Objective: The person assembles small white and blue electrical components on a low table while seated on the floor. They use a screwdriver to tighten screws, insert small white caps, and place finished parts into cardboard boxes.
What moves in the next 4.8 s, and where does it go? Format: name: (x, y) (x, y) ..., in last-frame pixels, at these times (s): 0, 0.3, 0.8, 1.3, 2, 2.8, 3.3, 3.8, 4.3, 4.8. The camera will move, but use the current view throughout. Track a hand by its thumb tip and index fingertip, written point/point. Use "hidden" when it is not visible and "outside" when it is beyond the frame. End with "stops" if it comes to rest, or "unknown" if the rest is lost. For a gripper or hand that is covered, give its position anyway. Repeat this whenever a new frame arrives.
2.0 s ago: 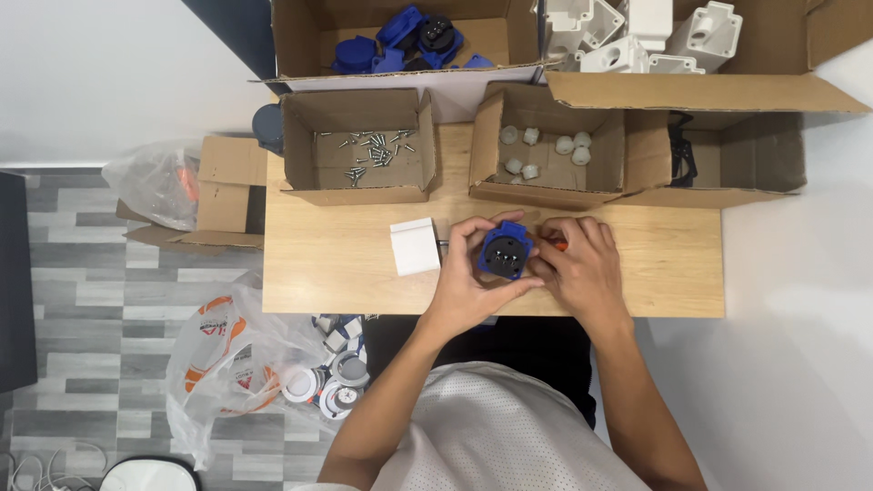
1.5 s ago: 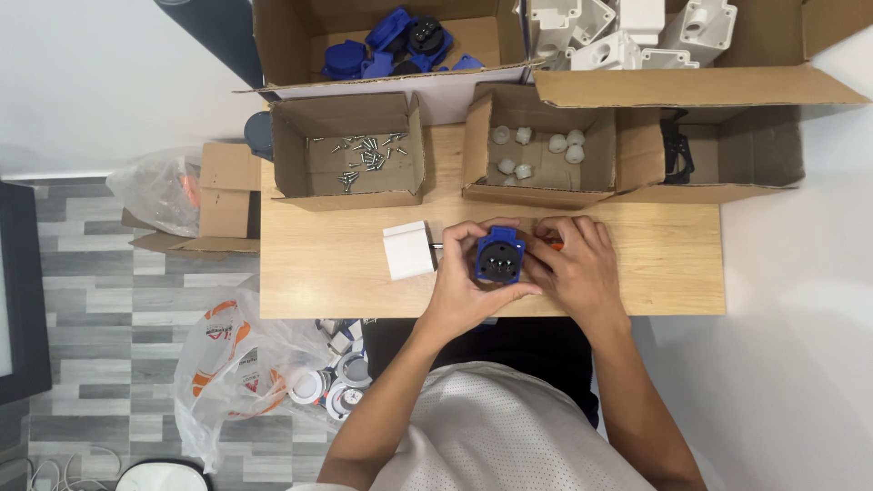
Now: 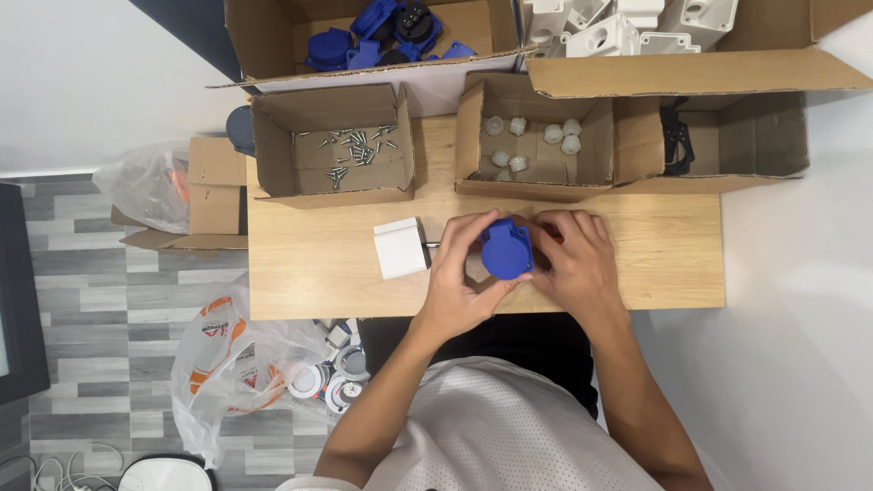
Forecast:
blue socket with flip lid: (506, 250) (512, 244) (522, 244) (518, 246) (519, 250) (523, 252) (519, 260) (511, 279) stops
left hand: (528, 275)/(494, 208) (520, 268)/(491, 212) (515, 270)/(503, 216) (521, 276)/(506, 222) (516, 270)/(503, 230) (527, 283)/(507, 231) (528, 295)/(498, 228) (477, 254)/(489, 269) (472, 245)/(487, 264) (477, 250)/(490, 256)
right hand: (506, 269)/(524, 231) (514, 263)/(534, 220) (524, 271)/(543, 219) (519, 270)/(537, 231) (520, 272)/(536, 232) (521, 271)/(549, 224) (526, 280)/(539, 237) (533, 303)/(524, 258) stops

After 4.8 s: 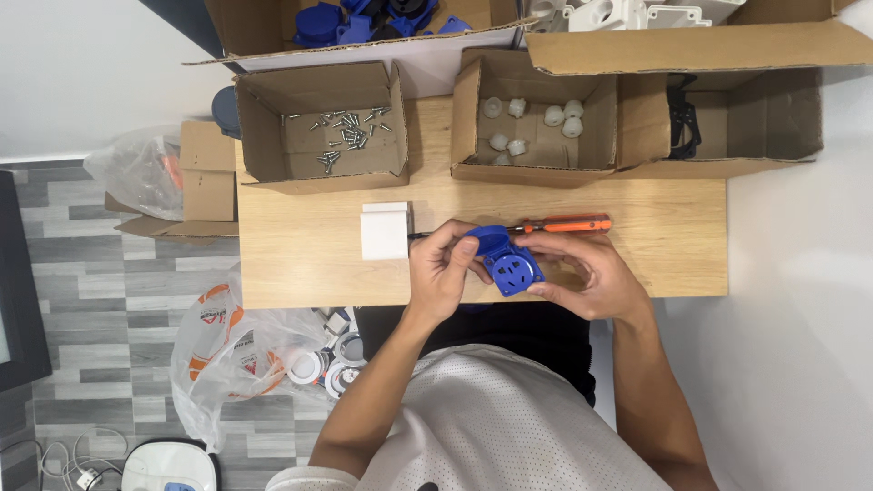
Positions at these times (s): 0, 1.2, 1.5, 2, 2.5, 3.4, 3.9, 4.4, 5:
blue socket with flip lid: (506, 263) (519, 261) (521, 261) (522, 258) (522, 259) (525, 256) (532, 245) (519, 255) outside
left hand: (474, 237)/(488, 242) (530, 302)/(506, 230) (530, 299)/(509, 227) (530, 295)/(509, 223) (532, 296)/(512, 222) (531, 293)/(512, 221) (535, 282)/(513, 210) (539, 289)/(519, 223) outside
right hand: (529, 291)/(521, 239) (533, 289)/(535, 230) (535, 288)/(541, 229) (532, 287)/(540, 228) (529, 288)/(537, 230) (536, 282)/(547, 229) (533, 254)/(549, 237) (527, 258)/(566, 242) (526, 281)/(571, 243)

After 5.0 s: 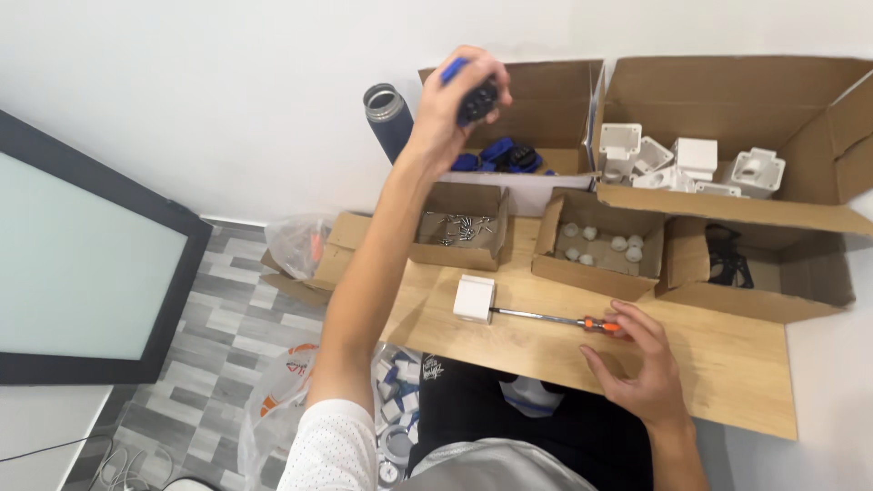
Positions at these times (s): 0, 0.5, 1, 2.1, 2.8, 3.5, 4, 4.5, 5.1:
blue socket with flip lid: (472, 93) (495, 145) hidden hidden hidden hidden hidden hidden hidden
white plastic housing: (475, 297) (475, 297) (475, 297) (479, 348) (541, 388) (542, 393) (540, 388) (550, 389) (551, 388)
left hand: (490, 67)/(488, 75) (501, 167)/(498, 147) (528, 159)/(535, 140) (490, 387)/(465, 319) (500, 416)/(517, 353) (522, 445)/(515, 367) (524, 418)/(521, 358) (532, 415)/(526, 353) (533, 413)/(530, 350)
right hand: (584, 351)/(622, 317) (585, 345)/(609, 318) (591, 345)/(608, 323) (566, 363)/(568, 342) (533, 423)/(555, 362) (551, 423)/(566, 366) (548, 431)/(555, 378) (568, 408)/(578, 353) (557, 419)/(571, 354)

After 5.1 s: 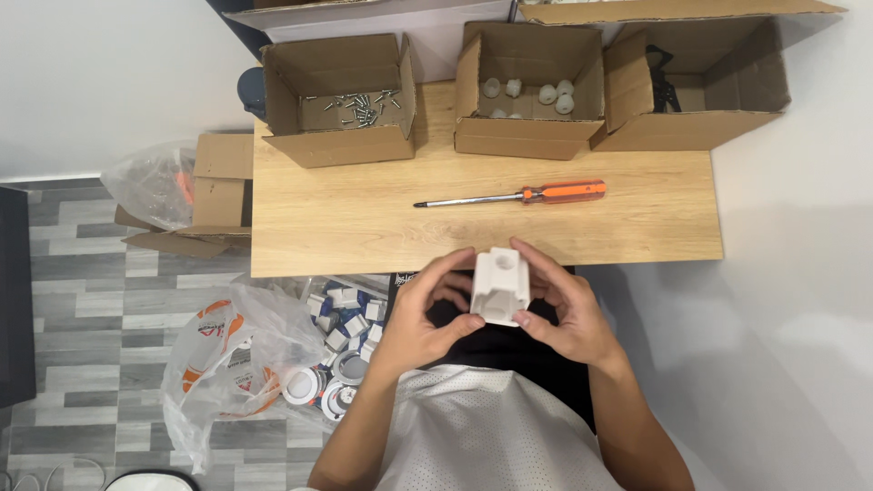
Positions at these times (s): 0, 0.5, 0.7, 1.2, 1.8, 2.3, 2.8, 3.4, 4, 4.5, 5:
white plastic housing: (499, 285) (498, 285) (499, 293) (506, 313) (498, 309) (504, 311) (516, 300) (494, 298) (656, 38) outside outside
left hand: (490, 320)/(473, 250) (499, 330)/(489, 281) (499, 335)/(486, 272) (502, 367)/(491, 265) (491, 349)/(480, 263) (489, 329)/(491, 286) (492, 330)/(489, 269) (493, 332)/(474, 270) (488, 331)/(490, 305) (469, 332)/(472, 316) (445, 298)/(431, 263)
right hand: (514, 316)/(516, 243) (516, 317)/(519, 245) (510, 332)/(526, 254) (522, 345)/(532, 276) (524, 349)/(532, 267) (535, 327)/(517, 262) (521, 334)/(540, 275) (505, 350)/(518, 274) (642, 69)/outside outside (510, 125)/(493, 98)

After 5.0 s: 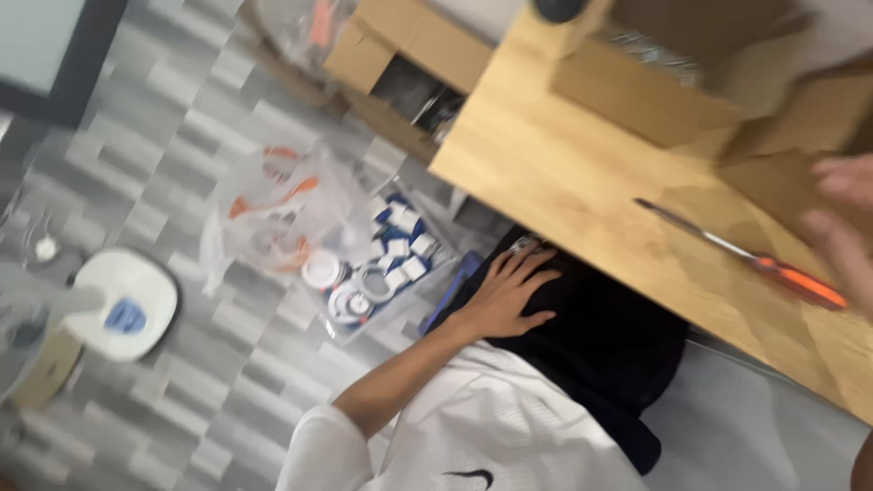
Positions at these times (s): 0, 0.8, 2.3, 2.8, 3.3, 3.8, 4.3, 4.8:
assembled white and blue socket box: hidden hidden (366, 239) (404, 184) (644, 270) (739, 344) (731, 334) (727, 325)
small white threaded cap: hidden hidden hidden hidden (647, 248) (753, 348) (779, 347) (742, 333)
left hand: (552, 314)/(558, 274) (413, 291)/(402, 290) (386, 245)/(374, 236) (418, 208)/(396, 191) (590, 311)/(599, 274) (755, 368)/(778, 333) (782, 363)/(786, 346) (762, 378)/(738, 338)
right hand: (817, 215)/(826, 179) (450, 254)/(437, 215) (451, 232)/(438, 207) (522, 232)/(515, 200) (653, 334)/(721, 259) (682, 355)/(744, 312) (674, 341)/(736, 301) (680, 340)/(738, 298)

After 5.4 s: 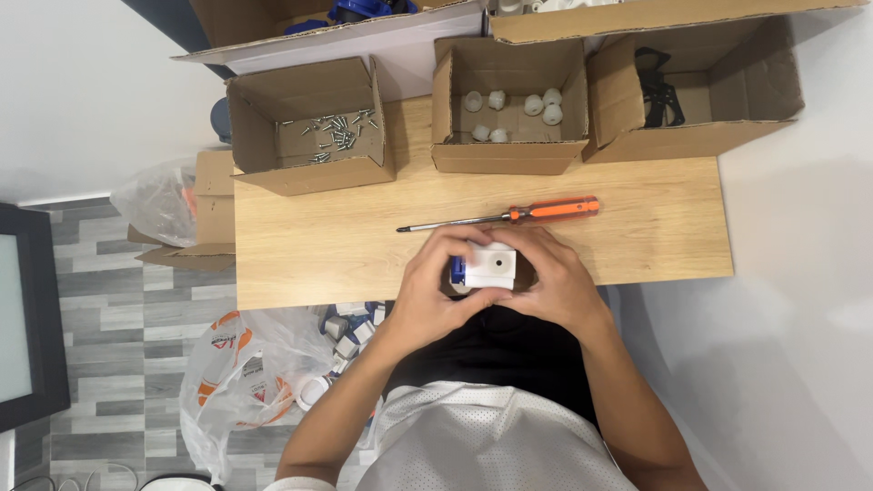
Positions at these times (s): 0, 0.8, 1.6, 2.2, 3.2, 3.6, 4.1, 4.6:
small white threaded cap: (499, 263) (496, 260) (423, 155) (432, 188) (392, 192) (365, 152) (375, 139) (386, 132)
left hand: (507, 293)/(484, 257) (507, 275)/(502, 245) (447, 180)/(414, 139) (466, 202)/(440, 173) (402, 217)/(403, 195) (331, 147)/(368, 158) (320, 122)/(376, 141) (351, 122)/(390, 130)

